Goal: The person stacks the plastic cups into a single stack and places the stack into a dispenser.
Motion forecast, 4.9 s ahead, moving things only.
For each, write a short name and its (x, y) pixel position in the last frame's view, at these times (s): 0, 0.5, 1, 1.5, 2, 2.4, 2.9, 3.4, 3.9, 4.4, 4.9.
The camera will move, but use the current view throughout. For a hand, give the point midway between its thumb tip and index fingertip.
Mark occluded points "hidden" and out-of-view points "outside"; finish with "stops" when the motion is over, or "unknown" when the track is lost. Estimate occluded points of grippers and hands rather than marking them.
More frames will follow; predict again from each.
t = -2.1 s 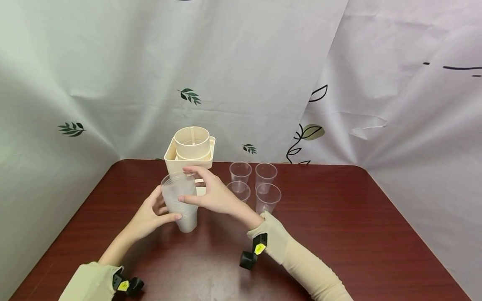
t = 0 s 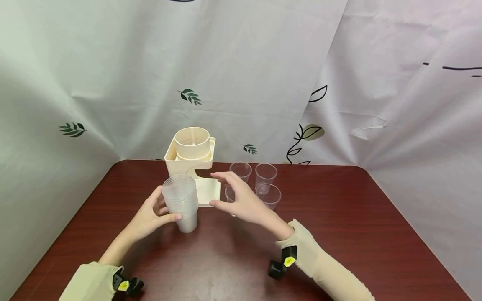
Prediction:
right hand: (206, 190) (232, 190) (251, 186) (271, 182) (274, 190) (273, 194) (269, 196) (265, 198) (264, 199) (265, 196) (264, 194)

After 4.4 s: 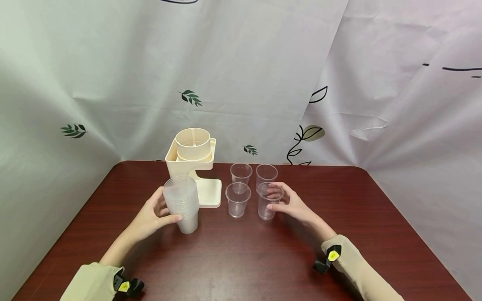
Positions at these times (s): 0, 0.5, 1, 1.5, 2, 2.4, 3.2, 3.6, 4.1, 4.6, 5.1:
clear plastic cup: (268, 201) (268, 196) (271, 187) (265, 181) (251, 173) (242, 168) (215, 167) (206, 166) (193, 168) (188, 172) (183, 179)
right hand: (266, 197) (265, 194) (268, 185) (261, 178) (248, 169) (238, 165) (213, 163) (202, 159) (193, 161) (187, 166) (180, 175)

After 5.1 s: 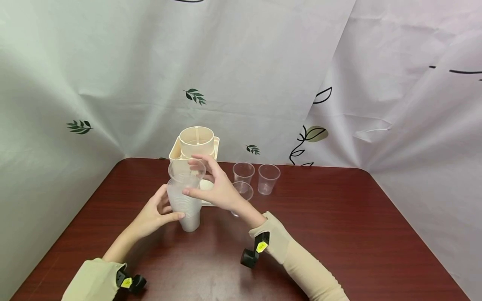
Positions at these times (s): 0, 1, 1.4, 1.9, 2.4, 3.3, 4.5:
clear plastic cup: (187, 177) (183, 186) stops
right hand: (183, 173) (183, 182) (184, 182) (185, 183) (187, 183) (220, 174) (265, 173)

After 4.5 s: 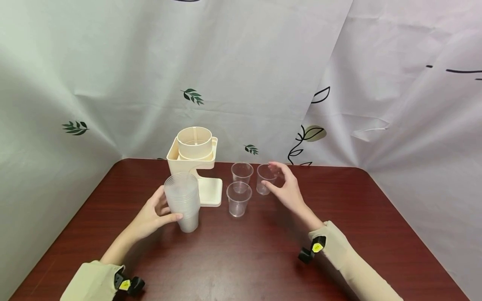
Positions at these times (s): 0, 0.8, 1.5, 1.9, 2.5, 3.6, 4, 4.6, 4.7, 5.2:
clear plastic cup: (266, 179) (266, 179) (266, 179) (266, 179) (267, 179) (268, 175) (264, 173) (255, 169) (254, 169) (241, 166)
right hand: (263, 174) (271, 173) (268, 176) (265, 176) (264, 177) (264, 171) (259, 170) (251, 167) (249, 166) (236, 163)

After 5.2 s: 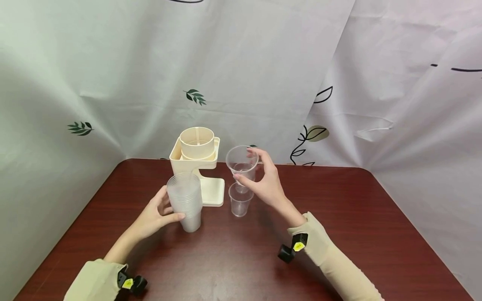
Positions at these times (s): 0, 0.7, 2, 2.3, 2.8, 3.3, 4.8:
clear plastic cup: (242, 166) (226, 164) (197, 164) (195, 165) (190, 169) (186, 174) (183, 187)
right hand: (238, 163) (220, 163) (194, 160) (195, 158) (187, 163) (185, 169) (183, 182)

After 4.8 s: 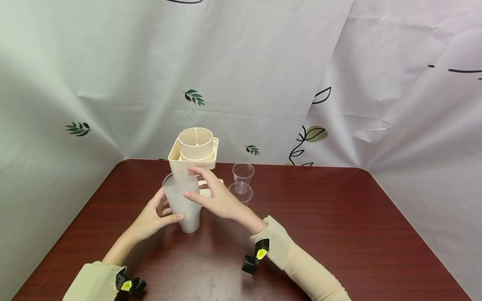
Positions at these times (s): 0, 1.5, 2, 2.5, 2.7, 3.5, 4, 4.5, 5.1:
right hand: (181, 182) (194, 182) (214, 181) (231, 181) (236, 183) (242, 193) (241, 196) (238, 197) (235, 198)

